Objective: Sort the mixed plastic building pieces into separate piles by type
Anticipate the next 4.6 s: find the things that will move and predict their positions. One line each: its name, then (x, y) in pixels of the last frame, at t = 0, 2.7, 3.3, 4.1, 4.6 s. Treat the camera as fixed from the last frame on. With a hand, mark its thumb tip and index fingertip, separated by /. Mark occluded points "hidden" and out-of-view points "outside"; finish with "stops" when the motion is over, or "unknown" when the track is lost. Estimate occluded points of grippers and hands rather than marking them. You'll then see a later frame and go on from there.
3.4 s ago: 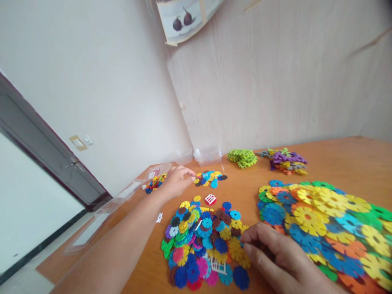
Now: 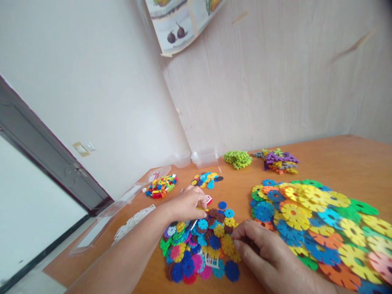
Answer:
left hand: (204, 216)/(206, 212) (172, 182)/(172, 183) (203, 212)/(205, 209) (204, 207)/(207, 208) (202, 208)/(206, 208)

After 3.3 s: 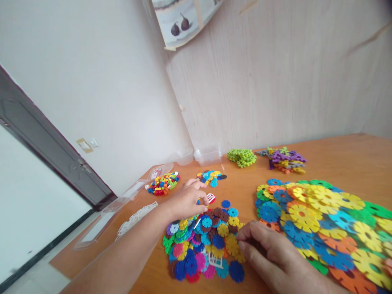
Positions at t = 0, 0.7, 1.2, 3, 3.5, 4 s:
left hand: (206, 210)/(208, 208) (207, 205)/(210, 206) (205, 207)/(209, 206) (161, 177)/(159, 178) (163, 176)/(164, 177) (171, 175)/(171, 175)

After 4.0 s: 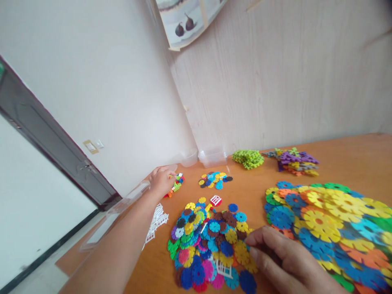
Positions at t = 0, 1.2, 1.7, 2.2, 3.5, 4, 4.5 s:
left hand: (175, 177)/(175, 176) (178, 180)/(179, 180) (169, 183)/(168, 183) (180, 181)/(181, 180) (171, 176)/(171, 177) (169, 177)/(169, 178) (178, 180)/(179, 179)

